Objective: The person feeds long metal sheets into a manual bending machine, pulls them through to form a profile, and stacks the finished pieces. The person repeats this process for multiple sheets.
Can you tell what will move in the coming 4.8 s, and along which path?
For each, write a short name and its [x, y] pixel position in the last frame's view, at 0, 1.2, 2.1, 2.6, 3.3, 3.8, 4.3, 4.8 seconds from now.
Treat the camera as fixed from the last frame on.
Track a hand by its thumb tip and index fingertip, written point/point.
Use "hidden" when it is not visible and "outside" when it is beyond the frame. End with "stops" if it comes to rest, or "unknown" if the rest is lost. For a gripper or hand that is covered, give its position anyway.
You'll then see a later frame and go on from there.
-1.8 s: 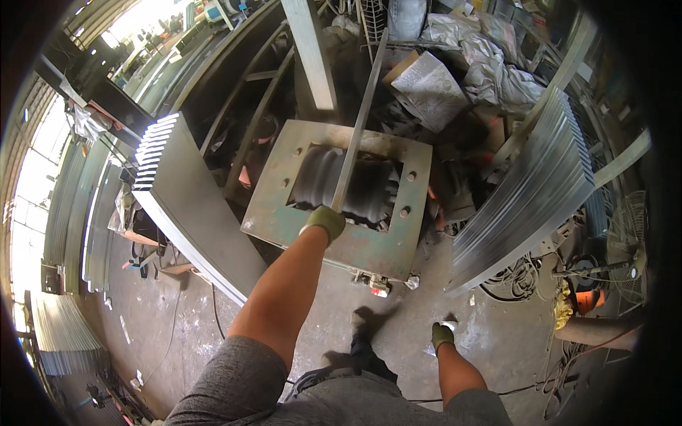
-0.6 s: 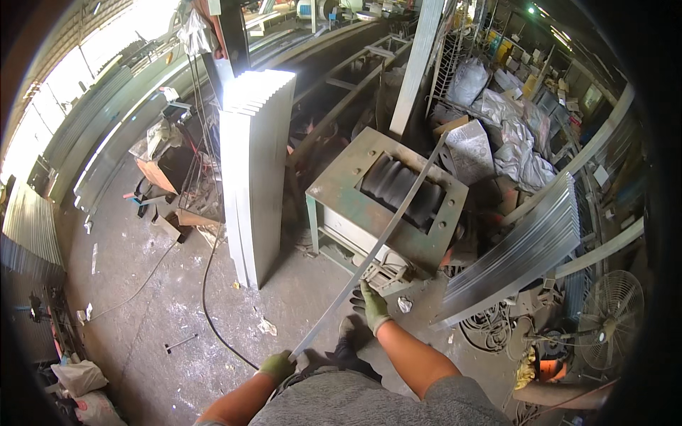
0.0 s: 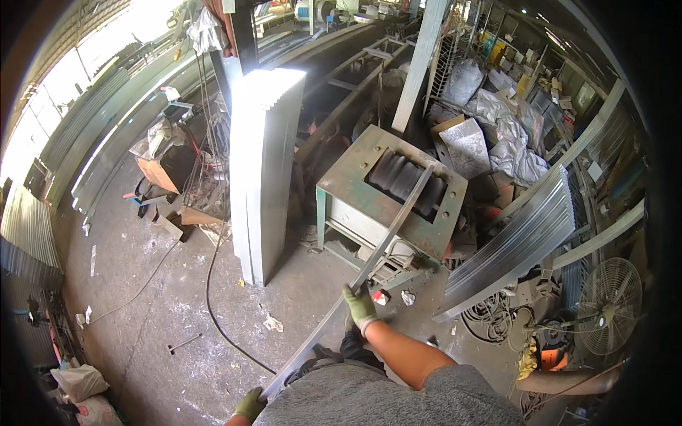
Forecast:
long flat silver metal bar: [358, 281] [391, 224] [363, 276] [349, 294] [382, 236] [414, 171] [417, 162] [423, 160]
left hand: [267, 399]/[264, 391] [334, 302]/[329, 317] [287, 370]/[286, 376] [262, 398]/[262, 401] [320, 331]/[308, 336] [386, 228]/[372, 234] [388, 226]/[379, 227] [402, 203]/[389, 213]
right hand: [342, 288]/[354, 280] [398, 192]/[406, 184] [360, 261]/[370, 247] [329, 304]/[343, 288] [378, 228]/[387, 213] [392, 213]/[396, 203] [395, 196]/[396, 191] [408, 176]/[410, 172]

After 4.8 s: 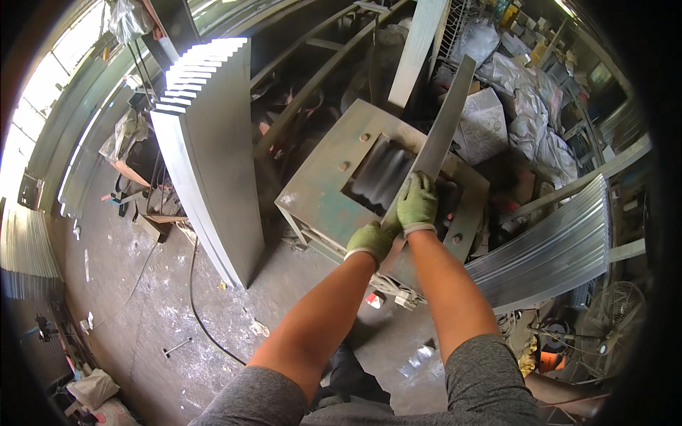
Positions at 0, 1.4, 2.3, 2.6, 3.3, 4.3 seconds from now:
long flat silver metal bar: [432, 158] [425, 155] [405, 202] [399, 222] [358, 288] [358, 288]
left hand: [398, 223]/[380, 229] [375, 243]/[362, 242] [345, 311]/[329, 314] [341, 326]/[327, 328] [288, 384]/[278, 382] [273, 381]/[280, 383]
right hand: [409, 180]/[412, 173] [389, 197]/[397, 184] [373, 205]/[375, 201] [363, 227]/[367, 225] [301, 314]/[310, 312] [297, 334]/[309, 332]

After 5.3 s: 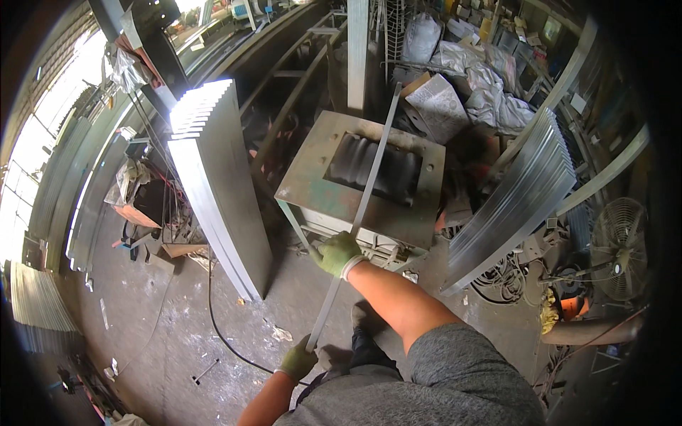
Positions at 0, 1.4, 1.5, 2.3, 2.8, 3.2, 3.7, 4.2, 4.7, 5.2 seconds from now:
long flat silver metal bar: [360, 215] [362, 204] [367, 188] [387, 126] [365, 196] [341, 288] [353, 258] [358, 218] [366, 212] [356, 247]
left hand: [313, 351]/[314, 339] [318, 324]/[312, 320] [321, 312]/[316, 308] [363, 194]/[356, 198] [319, 324]/[314, 322] [287, 414]/[284, 408] [295, 392]/[291, 382] [317, 325]/[309, 333] [331, 306]/[324, 317] [309, 350]/[308, 357]
right hand: [312, 249]/[328, 257] [331, 263]/[330, 251] [343, 262]/[342, 248] [419, 312]/[418, 314] [394, 291]/[394, 286] [327, 317]/[327, 302] [338, 275]/[343, 258] [348, 193]/[352, 187] [357, 183]/[361, 179] [340, 239]/[344, 233]

